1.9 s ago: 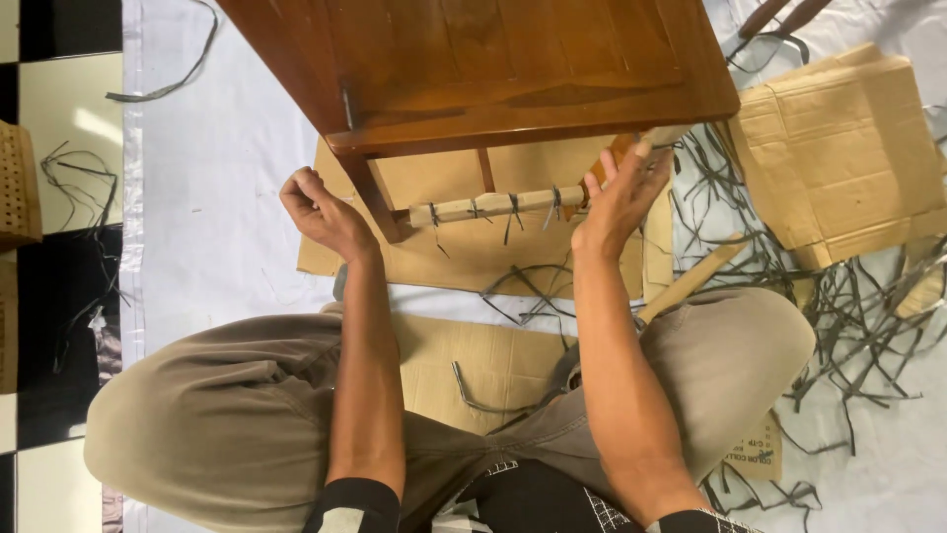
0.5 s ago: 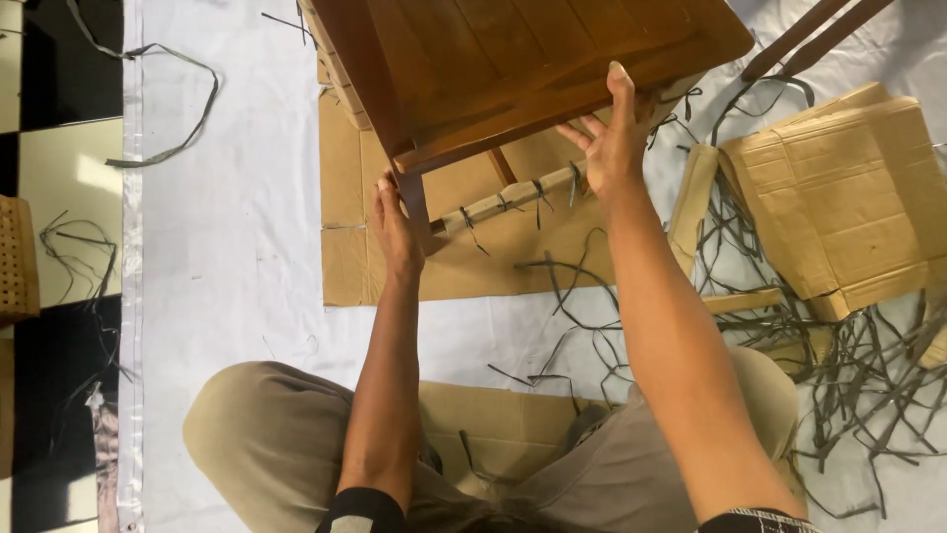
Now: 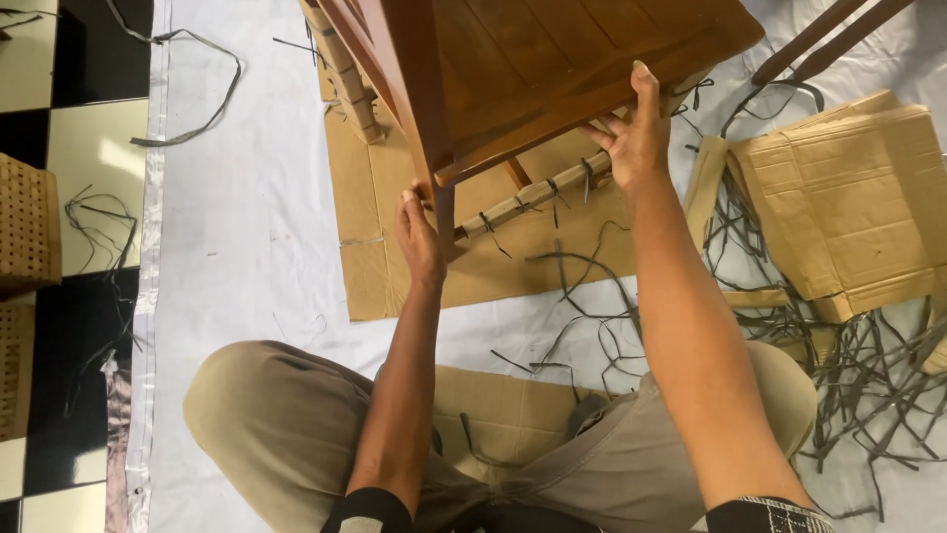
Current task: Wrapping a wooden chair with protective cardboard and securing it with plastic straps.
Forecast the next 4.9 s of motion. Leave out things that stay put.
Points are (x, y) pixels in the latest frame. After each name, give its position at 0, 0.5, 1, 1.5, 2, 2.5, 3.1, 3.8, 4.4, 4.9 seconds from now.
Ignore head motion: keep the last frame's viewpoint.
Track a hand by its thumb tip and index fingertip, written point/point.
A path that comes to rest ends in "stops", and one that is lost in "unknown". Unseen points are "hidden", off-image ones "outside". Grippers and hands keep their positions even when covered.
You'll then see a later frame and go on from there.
wide curled cardboard strip: (703, 190) (703, 190) (703, 190) (703, 190) (703, 190) (703, 190) (711, 208) (690, 241) (677, 244) (677, 244)
narrow folded cardboard strip: (752, 299) (752, 299) (752, 299) (752, 299) (743, 291) (714, 300) stops
left hand: (408, 195)/(430, 186) (443, 223)/(458, 216) (464, 268)/(454, 255) (538, 317)/(537, 315) (548, 321)/(548, 319) (547, 322)/(548, 320) (552, 350)/(548, 326) (547, 352)/(547, 328) (545, 353)/(546, 331) (561, 356)/(565, 344)
right hand: (642, 81)/(631, 68) (661, 77)/(636, 75) (632, 146)/(608, 158) (598, 309)/(606, 301) (618, 300)/(632, 290) (627, 305)/(633, 301) (643, 300)/(647, 285) (620, 302)/(629, 291) (582, 319)/(586, 311) (573, 318)/(573, 313)

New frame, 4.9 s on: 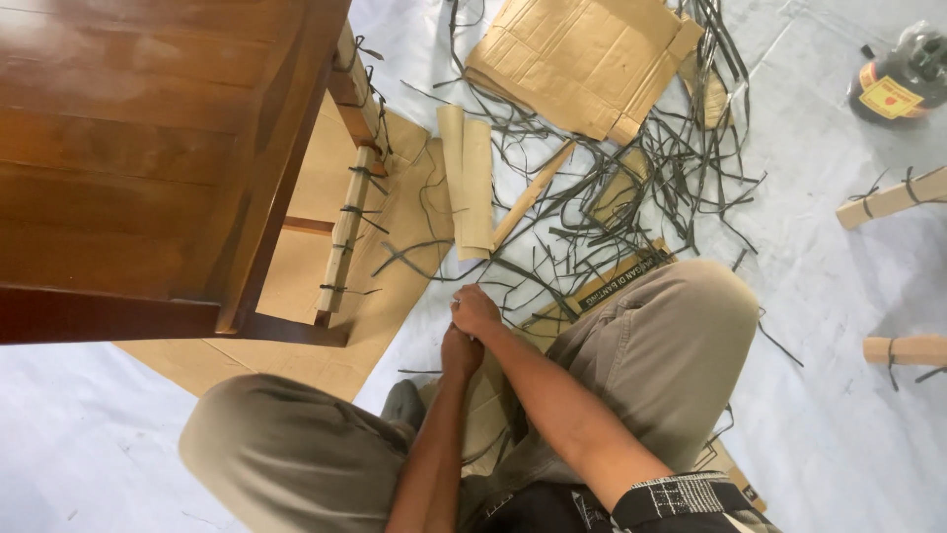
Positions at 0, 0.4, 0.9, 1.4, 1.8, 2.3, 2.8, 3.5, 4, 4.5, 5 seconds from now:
left hand: (475, 336)/(473, 324) (506, 325)/(499, 322) (523, 332)/(520, 334) (508, 321)/(512, 319) (523, 314)/(525, 306) (528, 255)/(535, 247) (478, 273)/(480, 265) (506, 250)/(505, 244) (484, 224)/(450, 195) (469, 228)/(437, 201) (466, 225)/(447, 215)
right hand: (454, 302)/(455, 297) (483, 293)/(480, 293) (517, 310)/(514, 311) (516, 307)/(513, 313) (525, 291)/(519, 291) (659, 236)/(651, 234) (683, 184)/(678, 180) (616, 183)/(609, 180) (598, 201)/(596, 202) (547, 191)/(546, 197) (562, 173)/(564, 180)

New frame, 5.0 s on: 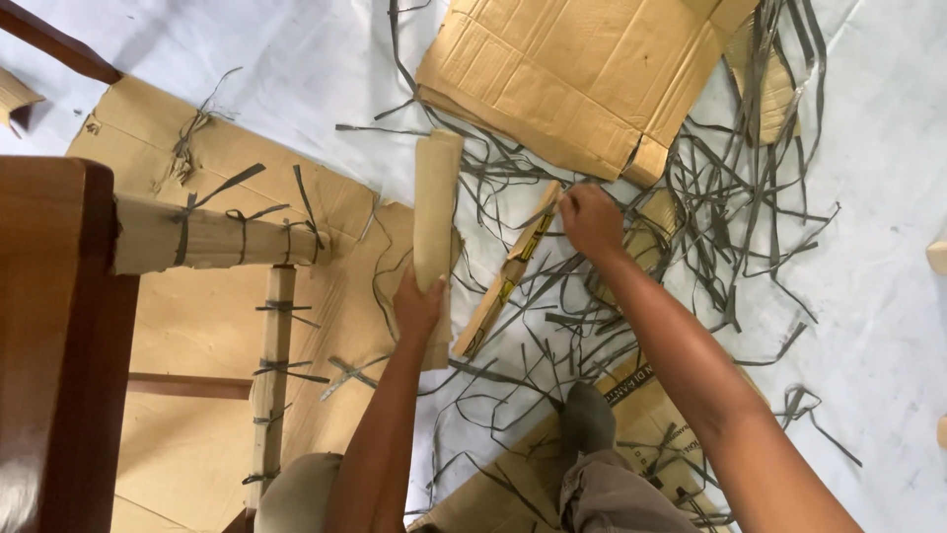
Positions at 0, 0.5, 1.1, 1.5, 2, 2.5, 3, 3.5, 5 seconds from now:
wide curled cardboard strip: (434, 237) (427, 247) (424, 246) (424, 250) (430, 255) (431, 258) (430, 251) (482, 345) (505, 336)
flattened cardboard box: (574, 74) (567, 69) (568, 54) (570, 54) (558, 51) (585, 36) (670, 42) (578, 141) (514, 137)
left hand: (443, 278)/(420, 262) (441, 286)/(427, 283) (439, 285)/(422, 277) (441, 287)/(425, 284) (446, 292)/(431, 292) (442, 295)/(426, 285) (446, 292)/(422, 280) (460, 284)/(432, 271) (494, 308)/(477, 310)
right hand: (564, 198)/(567, 205) (589, 204)/(575, 182) (622, 141)/(627, 109) (592, 177)/(595, 158) (565, 151)/(563, 135) (642, 73)/(635, 77) (826, 66)/(799, 52) (614, 232)/(600, 235) (589, 286)/(583, 266)

